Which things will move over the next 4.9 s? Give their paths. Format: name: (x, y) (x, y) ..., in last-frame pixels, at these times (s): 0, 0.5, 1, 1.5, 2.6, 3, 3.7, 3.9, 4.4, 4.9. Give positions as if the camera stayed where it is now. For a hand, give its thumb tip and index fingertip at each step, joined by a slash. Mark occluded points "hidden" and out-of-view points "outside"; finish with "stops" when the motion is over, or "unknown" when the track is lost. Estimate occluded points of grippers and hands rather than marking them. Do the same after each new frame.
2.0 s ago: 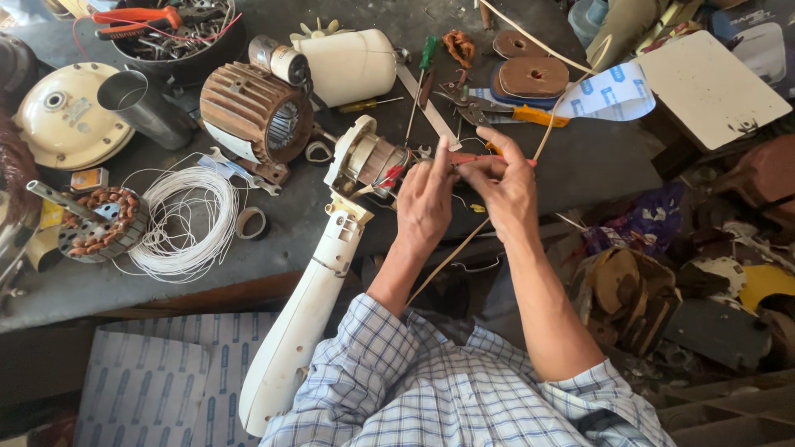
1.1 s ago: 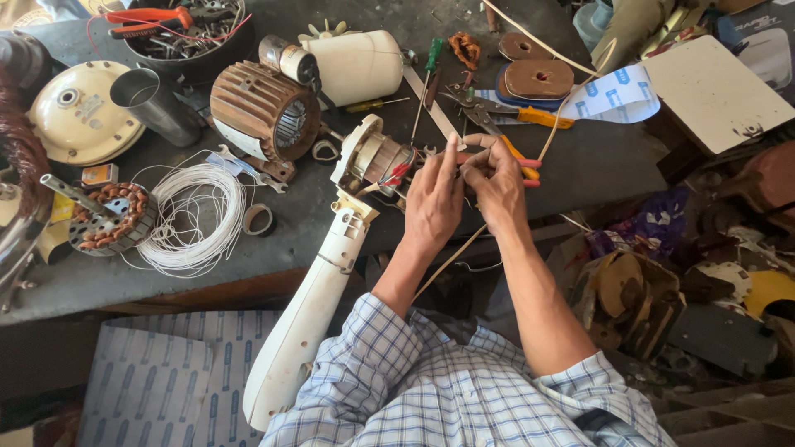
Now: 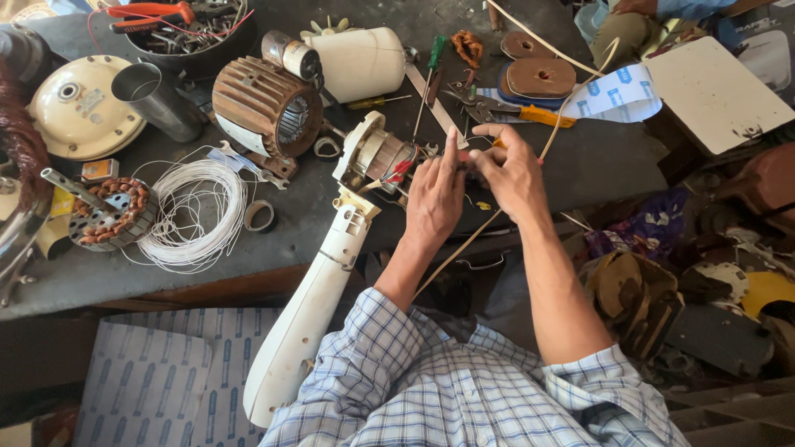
fan motor with white plastic arm: (349, 226) (351, 226) (354, 229) (356, 230) (361, 221) (366, 211) (369, 216) (373, 217) (381, 221) (375, 215)
left hand: (459, 172)/(450, 130) (461, 174)/(431, 108) (466, 178)/(436, 111) (468, 180)/(433, 112) (382, 176)/(354, 136) (403, 235)/(351, 165) (383, 237)/(336, 164) (386, 233)/(334, 160) (392, 235)/(352, 157) (399, 212)/(336, 143)
right hand: (474, 155)/(477, 133) (477, 163)/(467, 153) (485, 168)/(473, 163) (477, 173)/(478, 163) (440, 156)/(439, 126) (426, 150)/(430, 117) (406, 186)/(409, 127) (410, 185)/(408, 126) (401, 169)/(407, 130) (377, 151)/(389, 114)

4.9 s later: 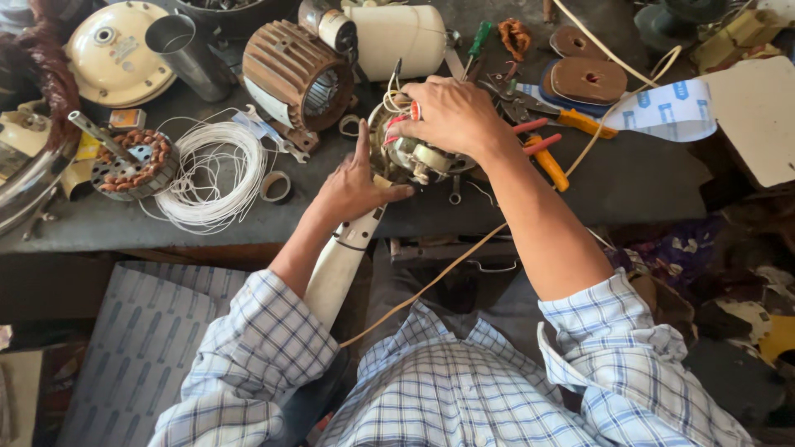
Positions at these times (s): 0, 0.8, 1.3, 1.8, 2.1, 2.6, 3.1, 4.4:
fan motor with white plastic arm: (383, 196) (391, 180) (386, 177) (376, 181) (376, 176) (369, 177) (367, 176) (370, 191)
white vented motor cover: (397, 42) (397, 42) (397, 42) (397, 42) (397, 42) (402, 45) (505, 54) (481, 133)
red-handled pliers: (512, 144) (512, 144) (512, 144) (497, 133) (482, 142) (482, 142) (482, 142) hidden
left hand: (407, 197)/(356, 119) (417, 185)/(380, 73) (411, 181)/(404, 81) (406, 178)/(396, 88) (403, 178)/(395, 84) (398, 178)/(391, 84) (397, 176)/(386, 80) (408, 184)/(393, 87)
right hand: (394, 132)/(413, 97) (415, 124)/(399, 76) (439, 125)/(442, 93) (475, 170)/(464, 135) (452, 92)/(458, 25) (437, 84)/(431, 17) (542, 96)/(566, 31) (545, 141)/(566, 89)

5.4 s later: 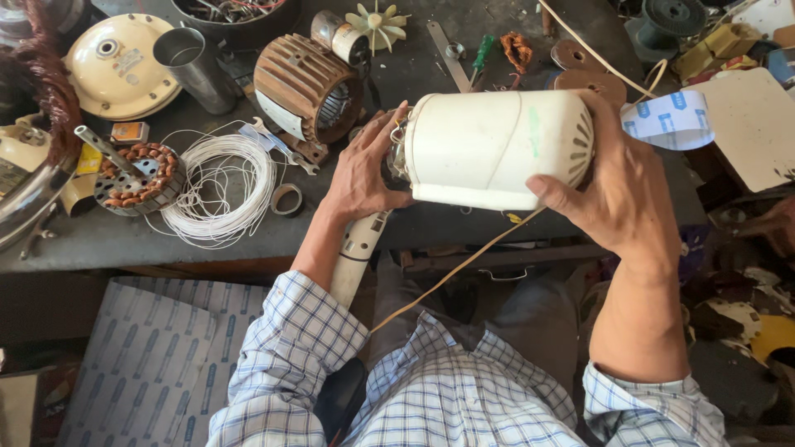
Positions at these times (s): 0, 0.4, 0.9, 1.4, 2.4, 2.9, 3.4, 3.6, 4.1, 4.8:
fan motor with white plastic arm: (376, 214) (376, 216) (375, 217) (379, 220) (377, 216) (386, 225) (388, 225) (389, 228) (391, 232) (388, 226)
white vented motor cover: (499, 149) (490, 114) (465, 107) (440, 139) (434, 145) (463, 171) (466, 165) (464, 168) (469, 187) (426, 156)
left hand: (411, 200)/(402, 103) (414, 201)/(393, 102) (418, 201)/(405, 113) (421, 200)/(391, 103) (394, 189)/(368, 114) (406, 209)/(382, 124) (405, 216)/(387, 126) stops
right hand: (538, 183)/(575, 96) (551, 124)/(580, 57) (506, 94)/(549, 23) (459, 183)/(497, 60) (447, 203)/(495, 90) (471, 231)/(537, 143) (473, 235)/(559, 159) (470, 238)/(556, 162) (478, 257)/(568, 191) (431, 215)/(492, 170)

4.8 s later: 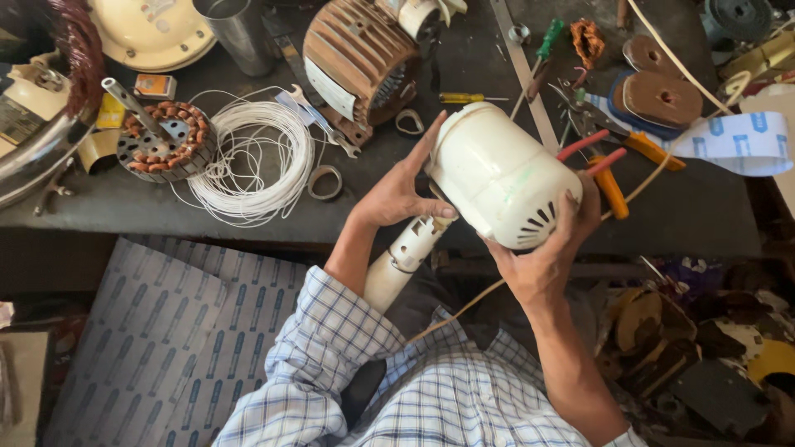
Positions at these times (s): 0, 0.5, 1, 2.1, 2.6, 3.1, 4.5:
fan motor with white plastic arm: (429, 227) (430, 225) (437, 242) (444, 244) (453, 240) (480, 225) (481, 213)
white vented motor cover: (506, 176) (505, 173) (514, 193) (523, 193) (532, 196) (539, 187) (546, 187)
left hand: (456, 222)/(441, 113) (465, 219)/(448, 118) (490, 238)/(451, 119) (524, 246)/(465, 126) (536, 238)/(486, 104) (534, 235)/(476, 104) (559, 253)/(522, 122)
right hand: (480, 224)/(569, 193) (494, 241)/(575, 195) (509, 277)/(575, 198) (511, 273)/(582, 197) (513, 274)/(580, 195) (570, 209)/(543, 129) (547, 149)/(515, 114)

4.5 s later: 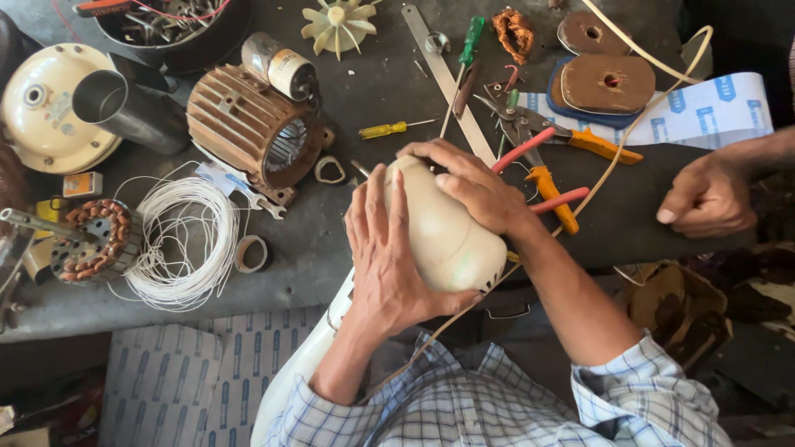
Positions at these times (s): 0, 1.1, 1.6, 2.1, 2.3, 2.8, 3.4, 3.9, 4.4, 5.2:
fan motor with white plastic arm: (379, 267) (359, 294) (357, 298) (362, 292) (364, 291) (364, 288) (362, 297) (380, 302) (379, 301) (376, 294)
white vented motor cover: (443, 227) (438, 244) (438, 253) (441, 246) (440, 245) (436, 247) (432, 267) (467, 306) (463, 286) (433, 243)
left hand: (470, 293)/(393, 172) (469, 301)/(384, 206) (475, 308)/(405, 225) (477, 321)/(409, 222) (474, 316)/(398, 227) (471, 314)/(400, 232) (463, 322)/(424, 317) (463, 359)/(438, 347) (473, 339)/(470, 342) (475, 302)/(386, 234)
right hand: (440, 186)/(407, 150) (406, 224)/(392, 170) (397, 248)/(388, 191) (440, 186)/(405, 165) (439, 196)/(407, 166) (411, 242)/(407, 177) (424, 316)/(422, 191) (466, 362)/(473, 233) (473, 349)/(493, 225) (470, 217)/(458, 183)

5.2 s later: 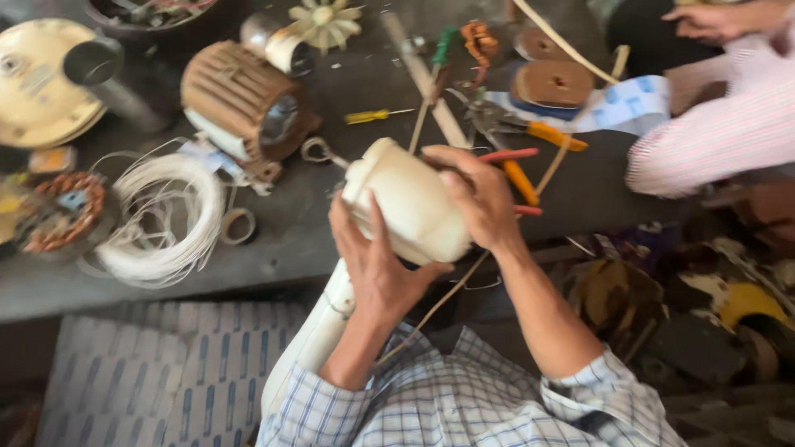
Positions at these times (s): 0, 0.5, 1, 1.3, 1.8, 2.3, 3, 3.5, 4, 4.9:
fan motor with white plastic arm: (356, 255) (360, 256) (350, 255) (347, 257) (350, 258) (354, 233) (384, 220) (391, 221) (394, 231) (375, 255)
white vented motor cover: (411, 204) (415, 200) (405, 194) (402, 193) (410, 201) (416, 165) (423, 148) (429, 143) (432, 145) (407, 179)
beige power cord: (534, 199) (534, 199) (534, 199) (534, 199) (534, 199) (534, 199) (562, 179) (564, 183) (536, 188) (536, 188)
left hand: (450, 265)/(368, 188) (356, 317)/(311, 252) (335, 324)/(290, 260) (338, 324)/(285, 256) (318, 353)/(266, 274) (328, 354)/(274, 275) (388, 343)/(326, 271) (380, 354)/(367, 294) (380, 354)/(381, 297) (333, 361)/(372, 312)
right hand: (445, 175)/(433, 151) (446, 206)/(443, 164) (442, 195)/(440, 152) (444, 190)/(435, 154) (461, 221)/(456, 172) (561, 195)/(567, 168) (638, 113)/(649, 91) (624, 142)/(653, 107) (502, 296)/(495, 282) (432, 334)/(427, 317)

